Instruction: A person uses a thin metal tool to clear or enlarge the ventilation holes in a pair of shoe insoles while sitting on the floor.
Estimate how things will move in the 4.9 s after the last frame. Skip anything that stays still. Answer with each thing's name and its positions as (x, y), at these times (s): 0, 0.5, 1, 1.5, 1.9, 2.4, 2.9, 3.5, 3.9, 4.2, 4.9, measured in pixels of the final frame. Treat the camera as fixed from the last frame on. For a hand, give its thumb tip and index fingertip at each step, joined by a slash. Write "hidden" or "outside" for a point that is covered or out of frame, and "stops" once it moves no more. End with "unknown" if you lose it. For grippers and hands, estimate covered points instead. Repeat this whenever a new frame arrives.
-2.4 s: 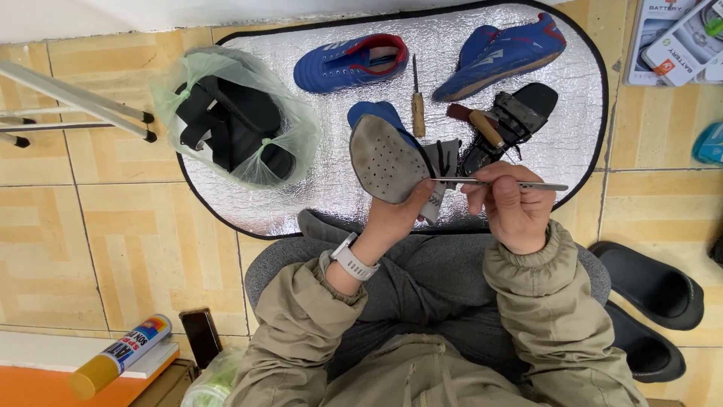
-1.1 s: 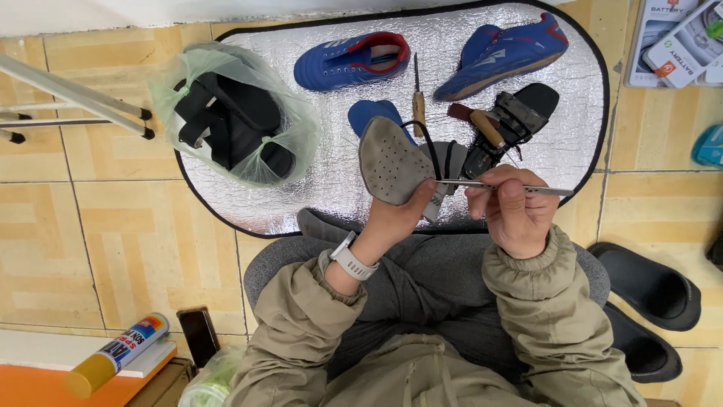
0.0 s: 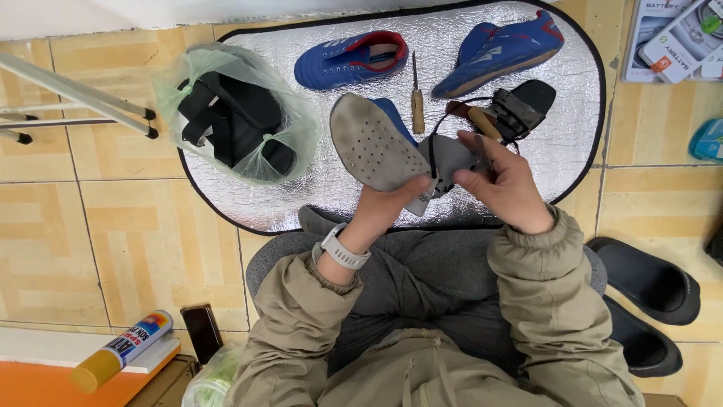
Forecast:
gray insoles joined by a black lace: (401, 156) (467, 150) (434, 181) (422, 167) (420, 163) (422, 161) (428, 170) (424, 163) (428, 164) (427, 169) (431, 173)
metal tweezers: (485, 157) (515, 153) (482, 161) (550, 143) (513, 184) (493, 182) (480, 168) (497, 172) (488, 167) (484, 168) (492, 174)
left hand: (426, 180)/(419, 175) (387, 160)/(394, 139) (431, 182)/(435, 172) (427, 176)/(429, 162) (414, 169)/(418, 156) (419, 167)/(420, 160) (423, 176)/(432, 170) (423, 172)/(420, 164) (435, 183)/(430, 164) (435, 184)/(428, 169) (432, 191)/(425, 177)
right hand: (456, 175)/(462, 138) (470, 163)/(476, 159) (445, 166)/(454, 173) (554, 123)/(518, 129) (511, 185)/(490, 177) (489, 179)/(473, 176) (488, 159)/(471, 165) (501, 172)/(480, 168) (496, 157)/(475, 162) (499, 157)/(477, 164) (496, 167)/(477, 172)

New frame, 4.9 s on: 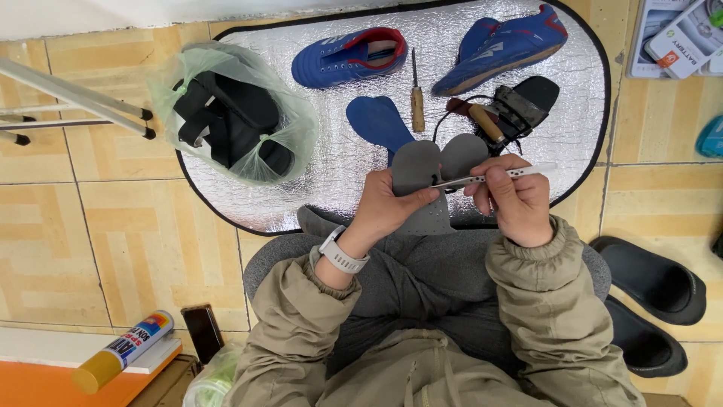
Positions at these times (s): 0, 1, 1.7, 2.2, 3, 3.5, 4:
right hand: (497, 170)/(478, 174) (497, 177)/(479, 178) (497, 188)/(478, 182) (501, 181)/(482, 177) (493, 188)/(475, 182) (512, 175)/(492, 174) (489, 186)/(473, 181)

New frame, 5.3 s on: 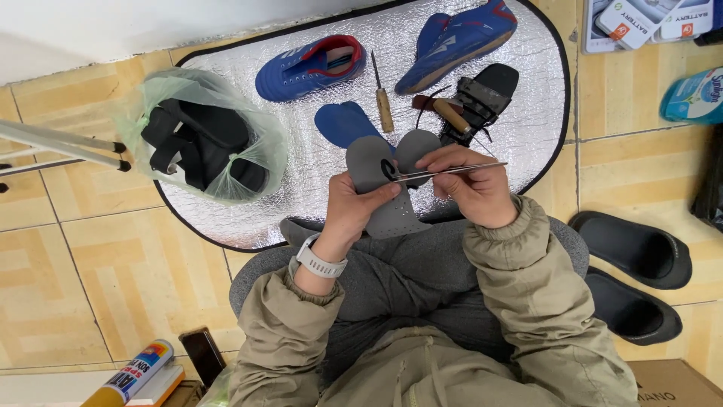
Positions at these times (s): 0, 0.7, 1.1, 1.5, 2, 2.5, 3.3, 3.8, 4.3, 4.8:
metal tweezers: (451, 172) (445, 178) (451, 174) (453, 167) (463, 163) (454, 176) (457, 171) (454, 175) (462, 173) (452, 180)
right hand: (437, 175)/(433, 172) (424, 181)/(418, 177) (429, 178)/(422, 172) (435, 172)/(429, 170) (446, 168)/(441, 160) (437, 182)/(434, 174) (434, 176)/(437, 170) (435, 182)/(433, 174) (440, 180)/(442, 172) (436, 185)/(436, 177)

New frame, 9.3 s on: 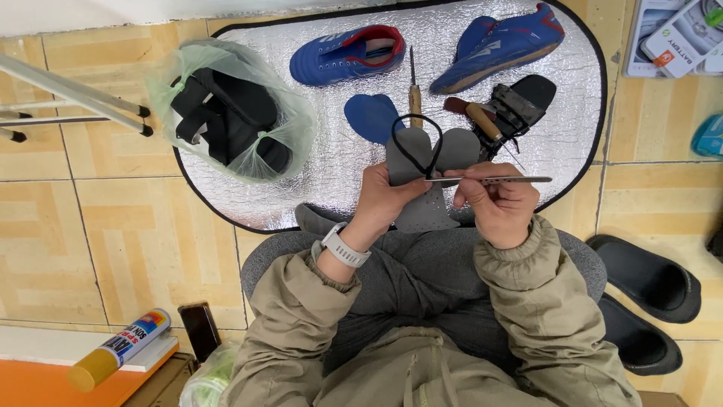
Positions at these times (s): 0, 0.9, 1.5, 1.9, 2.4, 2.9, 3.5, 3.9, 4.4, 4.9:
right hand: (466, 183)/(468, 177) (469, 178)/(474, 171) (464, 183)/(468, 174) (476, 175)/(480, 170) (464, 182)/(469, 175) (472, 181)/(477, 174) (475, 175)/(479, 169) (465, 182)/(470, 175) (475, 174)/(480, 169) (465, 178)/(469, 173)

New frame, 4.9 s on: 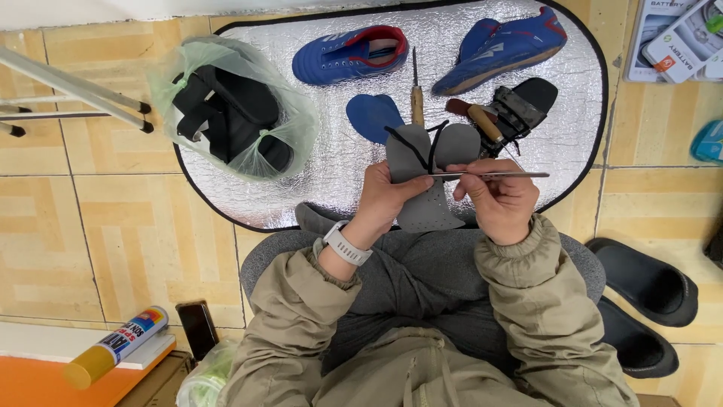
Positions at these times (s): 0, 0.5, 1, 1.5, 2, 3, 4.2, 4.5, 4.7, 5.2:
metal tweezers: (489, 174) (495, 174) (498, 172) (490, 175) (481, 167) (510, 187) (505, 188) (501, 189) (503, 177) (502, 186)
left hand: (429, 177)/(422, 170) (427, 175)/(421, 169) (430, 177)/(424, 171) (429, 177)/(421, 171) (430, 184)/(422, 176) (423, 190)/(415, 186) (421, 186)/(415, 185) (422, 187)/(416, 186) (424, 189)/(421, 189) (422, 183)/(418, 182)
right hand: (468, 177)/(472, 172) (473, 178)/(480, 171) (478, 175)/(484, 171) (466, 178)/(473, 171) (481, 166)/(478, 160) (488, 191)/(499, 185) (485, 191)/(494, 185) (479, 190)/(488, 186) (490, 179)/(495, 176) (482, 191)/(489, 184)

